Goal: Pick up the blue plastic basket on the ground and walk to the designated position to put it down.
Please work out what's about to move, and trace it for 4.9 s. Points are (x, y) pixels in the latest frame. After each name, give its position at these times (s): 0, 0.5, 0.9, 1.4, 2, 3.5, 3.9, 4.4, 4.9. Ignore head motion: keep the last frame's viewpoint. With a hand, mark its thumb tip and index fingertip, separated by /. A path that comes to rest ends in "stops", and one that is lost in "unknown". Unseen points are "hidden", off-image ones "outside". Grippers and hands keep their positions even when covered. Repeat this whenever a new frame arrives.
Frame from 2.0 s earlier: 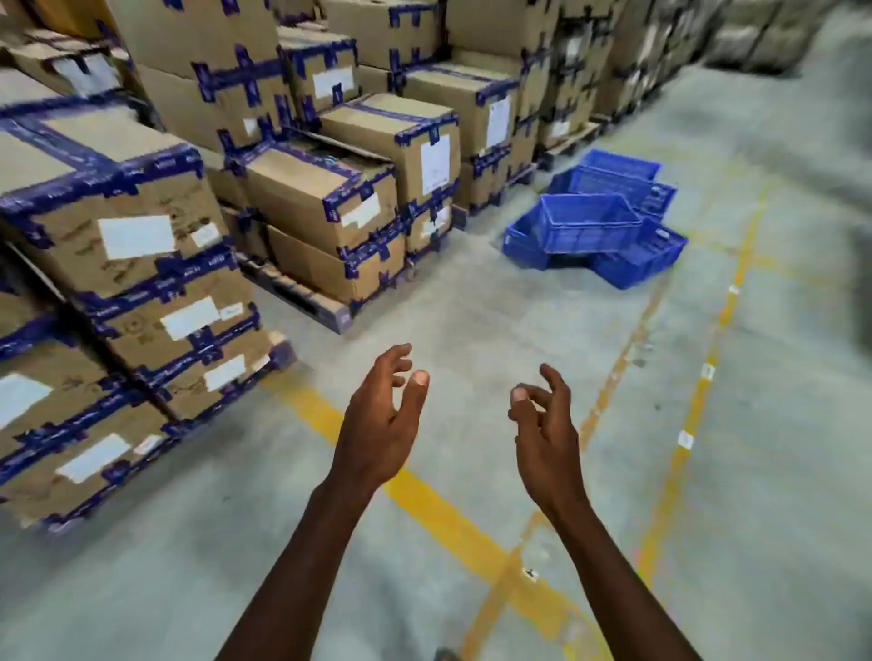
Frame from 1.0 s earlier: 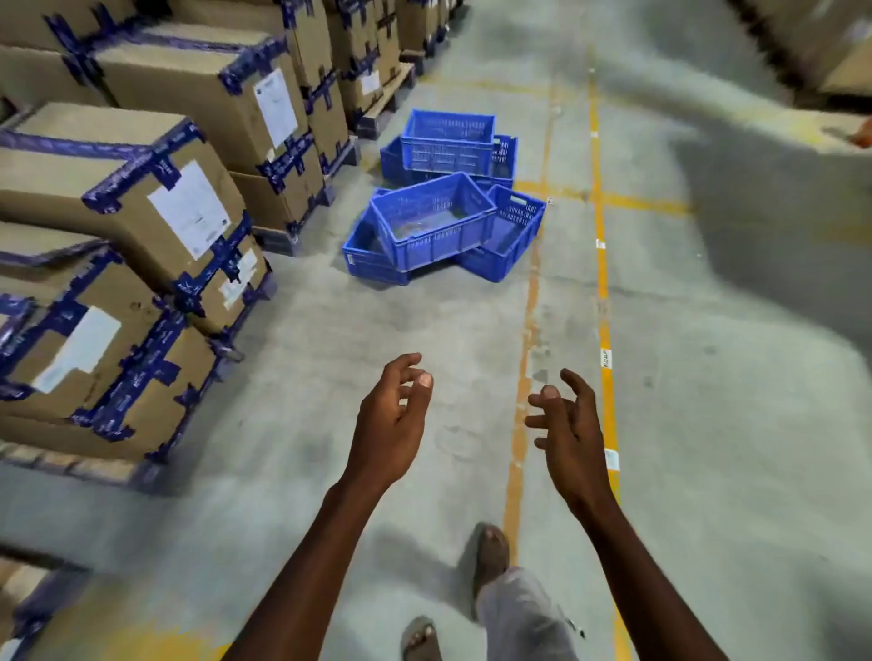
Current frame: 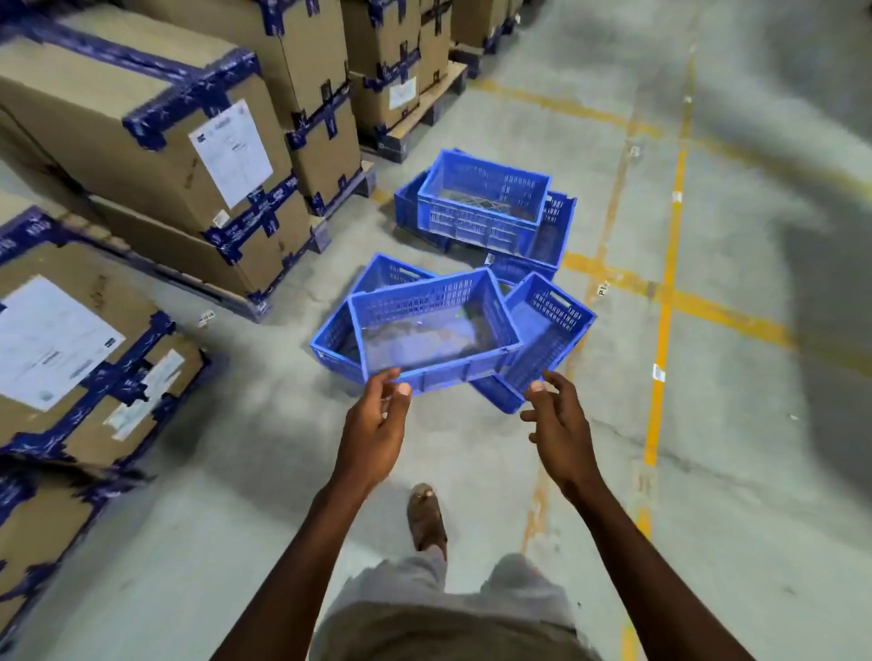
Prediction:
blue plastic basket with stained bottom and green mark: (433, 331) (433, 331) (433, 331) (433, 331) (433, 330) (428, 407) outside outside hidden
left hand: (403, 385)/(405, 374) (407, 268)/(400, 271) (403, 268)/(395, 276) (375, 315)/(369, 331) (355, 315)/(367, 331) (324, 574)/(382, 574) outside unknown
right hand: (534, 384)/(537, 374) (519, 258)/(527, 257) (512, 254)/(518, 257) (498, 284)/(500, 305) (495, 286)/(493, 301) (418, 252)/(442, 280) (306, 545)/(358, 549) outside unknown

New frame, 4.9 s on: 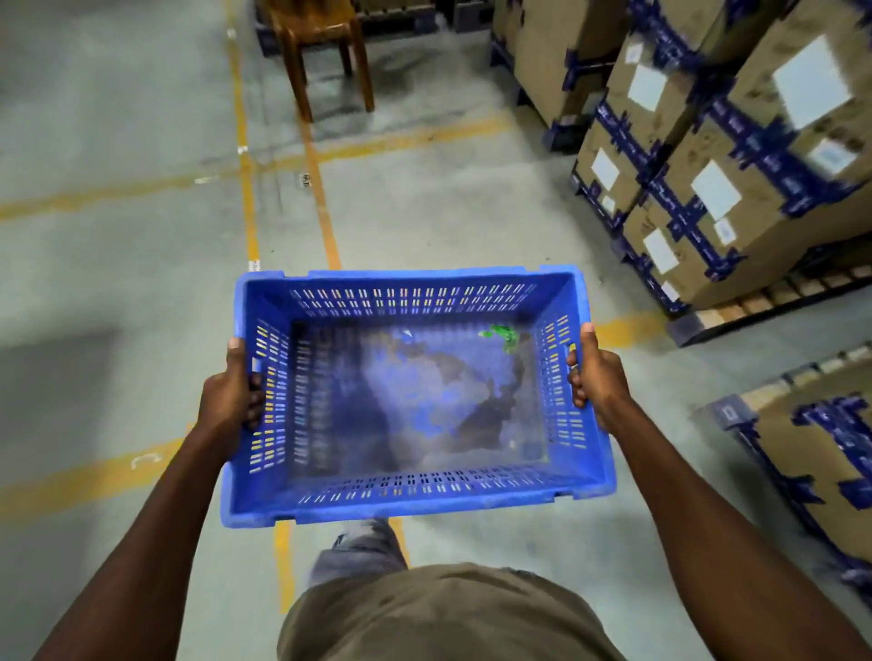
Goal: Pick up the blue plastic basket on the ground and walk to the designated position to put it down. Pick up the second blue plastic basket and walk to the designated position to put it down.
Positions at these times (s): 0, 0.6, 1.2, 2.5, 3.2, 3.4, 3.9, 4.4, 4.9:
blue plastic basket with stained bottom and green mark: (417, 395) (381, 152) (446, 102) (482, 238) (475, 228) (475, 228) (475, 228) (475, 228) hidden
left hand: (239, 334)/(256, 382) (287, 77)/(288, 113) (412, 28)/(397, 52) (474, 192)/(463, 205) (480, 81)/(478, 98) (472, 64)/(471, 79) (441, 173)/(440, 174) (424, 352)/(425, 366) outside
right hand: (587, 321)/(572, 363) (513, 144)/(495, 177) (535, 143)/(511, 158) (520, 269)/(507, 283) (499, 120)/(509, 150) (482, 103)/(488, 127) (400, 219)/(407, 228) (317, 390)/(345, 437) outside

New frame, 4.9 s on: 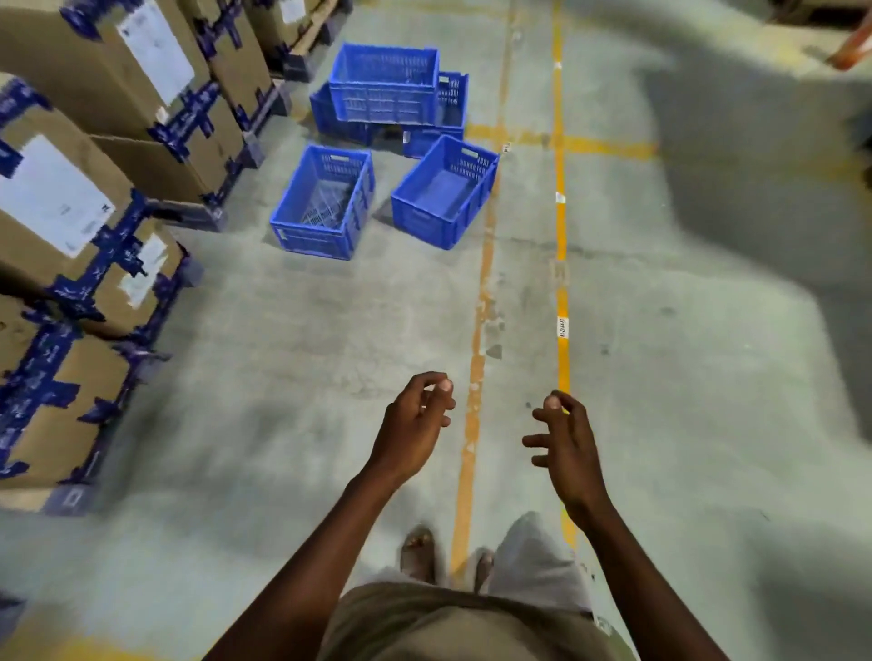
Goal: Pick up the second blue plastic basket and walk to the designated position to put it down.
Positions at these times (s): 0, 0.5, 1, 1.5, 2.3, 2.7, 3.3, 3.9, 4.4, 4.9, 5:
blue plastic basket with smooth solid bottom: (446, 191) (446, 191) (446, 191) (446, 191) (446, 191) (446, 191) (444, 186) (466, 91) (490, 88) (506, 154) (508, 174)
left hand: (445, 385)/(451, 384) (530, 165)/(530, 168) (495, 70)/(496, 76) (465, 15)/(465, 26) (444, 104)/(451, 111) (424, 161)/(432, 182) (407, 193)/(422, 202) (436, 102)/(457, 117) (507, 101)/(523, 116) (599, 183)/(601, 181) (616, 207)/(617, 202)
right hand: (551, 400)/(545, 393) (625, 174)/(620, 185) (573, 44)/(569, 61) outside/(519, 7) (478, 61)/(482, 78) (463, 114)/(471, 130) (452, 134)/(463, 144) (456, 23)/(467, 32) (449, 1)/(461, 27) (411, 69)/(430, 83) (408, 93)/(427, 102)

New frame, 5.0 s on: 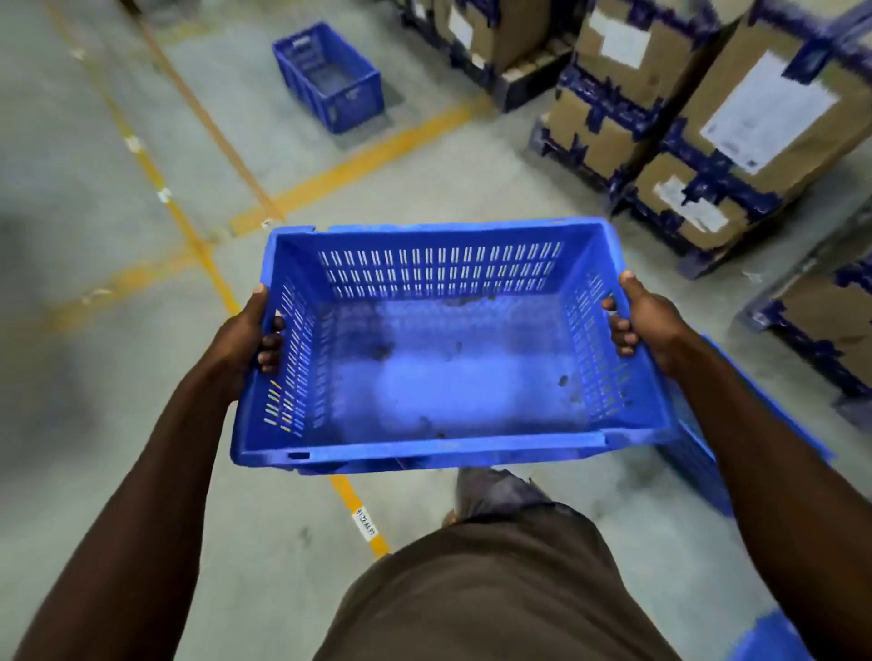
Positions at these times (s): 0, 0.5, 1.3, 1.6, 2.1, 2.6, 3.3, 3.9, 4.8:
blue plastic basket with smooth solid bottom: (450, 348) (297, 200) (124, 17) outside outside outside outside (321, 7) (315, 17)
left hand: (265, 283)/(277, 324) (102, 154)/(125, 195) outside outside outside outside outside outside outside
right hand: (624, 271)/(608, 307) (413, 110)/(413, 146) outside outside outside outside outside (361, 13)/(349, 21) (353, 25)/(341, 34)

